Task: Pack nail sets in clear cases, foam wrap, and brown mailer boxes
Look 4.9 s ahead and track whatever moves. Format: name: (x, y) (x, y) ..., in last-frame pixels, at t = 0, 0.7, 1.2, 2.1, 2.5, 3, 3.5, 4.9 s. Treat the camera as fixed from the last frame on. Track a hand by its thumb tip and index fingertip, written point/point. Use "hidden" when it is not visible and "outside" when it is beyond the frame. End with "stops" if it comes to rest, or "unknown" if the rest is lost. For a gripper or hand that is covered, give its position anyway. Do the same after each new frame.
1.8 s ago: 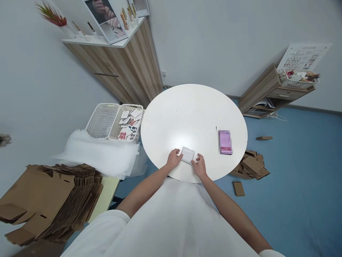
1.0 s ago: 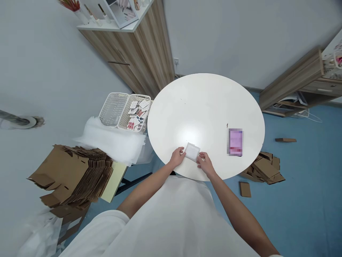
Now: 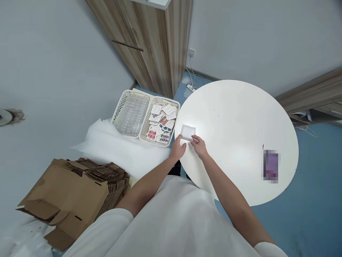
brown cardboard mailer box: (65, 200) (65, 200) (65, 200) (73, 199) (64, 205) (63, 205) (46, 219) (231, 172)
left hand: (185, 144)/(182, 135) (184, 152)/(182, 144) (168, 179)/(168, 172) (102, 213)/(99, 209) (91, 218)/(97, 212) (78, 225)/(88, 217) (83, 235)/(89, 223) (209, 175)/(210, 168)
right hand: (191, 142)/(192, 136) (196, 150)/(197, 145) (176, 169)/(174, 162) (102, 182)/(101, 179) (91, 184)/(95, 177) (107, 209)/(110, 198) unknown

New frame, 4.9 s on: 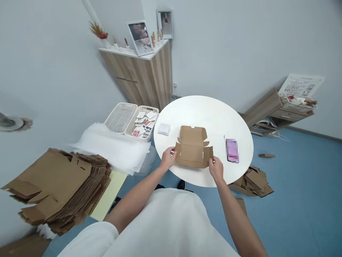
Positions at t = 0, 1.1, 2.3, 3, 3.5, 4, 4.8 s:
left hand: (176, 153)/(177, 149) (185, 167)/(191, 158) (189, 161)/(197, 144) (178, 159)/(171, 149) (183, 155)/(181, 154) (184, 153)/(182, 154) (187, 167)/(185, 146)
right hand: (212, 159)/(209, 161) (212, 145)/(213, 141) (209, 149)/(208, 144) (201, 165)/(200, 147) (199, 165)/(199, 148) unknown

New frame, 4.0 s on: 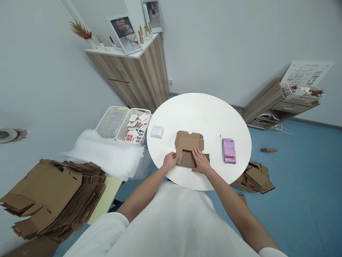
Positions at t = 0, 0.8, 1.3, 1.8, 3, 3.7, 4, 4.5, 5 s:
brown cardboard mailer box: (189, 150) (187, 150) (188, 150) (189, 150) (195, 151) (197, 145) stops
left hand: (178, 157)/(176, 157) (180, 171)/(178, 149) (181, 169)/(179, 147) (184, 171)/(181, 149) (185, 165)/(183, 156) (183, 156)/(185, 150) (183, 157)/(183, 151) (166, 154)/(165, 150) (152, 135)/(149, 131)

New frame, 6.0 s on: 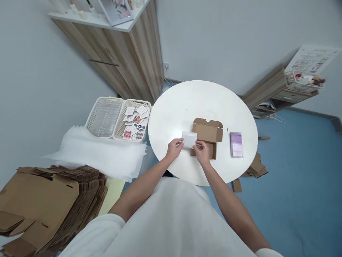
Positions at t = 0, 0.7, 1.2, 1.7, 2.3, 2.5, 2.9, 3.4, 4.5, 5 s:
white foam-wrapped nail case: (189, 139) (207, 150) (209, 151) (209, 149) (209, 149) (209, 149) hidden hidden hidden hidden
brown cardboard mailer box: (207, 139) (207, 139) (207, 139) (206, 139) (205, 141) (205, 144) (202, 151) (202, 152) (204, 146) (204, 146)
left hand: (183, 144)/(184, 139) (201, 156)/(201, 153) (196, 151)/(197, 148) (192, 129)/(193, 132) (187, 131)/(194, 133) (186, 134)/(193, 137) (194, 151)/(189, 146) (192, 157)/(193, 152) (193, 145)/(193, 140) (193, 146)/(194, 140)
right hand: (194, 145)/(195, 142) (210, 155)/(209, 152) (214, 151)/(212, 149) (229, 134)/(218, 135) (230, 136)/(218, 136) (228, 139)/(217, 138) (215, 153)/(215, 146) (215, 162)/(214, 155) (221, 144)/(216, 142) (220, 143)/(216, 144)

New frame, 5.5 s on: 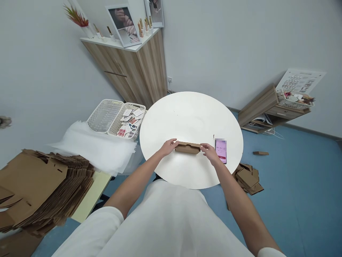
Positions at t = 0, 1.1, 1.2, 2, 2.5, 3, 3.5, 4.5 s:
brown cardboard mailer box: (188, 148) (187, 156) (186, 156) (189, 159) (212, 165) (283, 189) (278, 184) hidden
left hand: (178, 144)/(178, 141) (178, 161)/(175, 158) (177, 161)/(174, 156) (178, 161)/(178, 153) (205, 167)/(201, 157) (279, 191)/(271, 174) (249, 196)/(245, 186) (150, 170)/(149, 164)
right hand: (201, 148)/(200, 145) (197, 165)/(199, 160) (196, 165)/(199, 160) (195, 165)/(200, 161) (225, 176)/(231, 170) (290, 204)/(299, 205) (260, 199)/(263, 192) (158, 166)/(158, 166)

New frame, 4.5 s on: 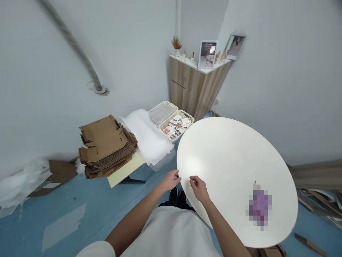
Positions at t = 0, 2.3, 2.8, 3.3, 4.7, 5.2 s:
card of red press-on nails: (166, 131) (169, 136) (171, 135) (169, 132) (216, 182) (216, 178)
left hand: (182, 179)/(181, 172) (170, 134)/(169, 135) unknown
right hand: (192, 181)/(190, 179) (168, 136)/(169, 133) (169, 136)/(173, 133) unknown

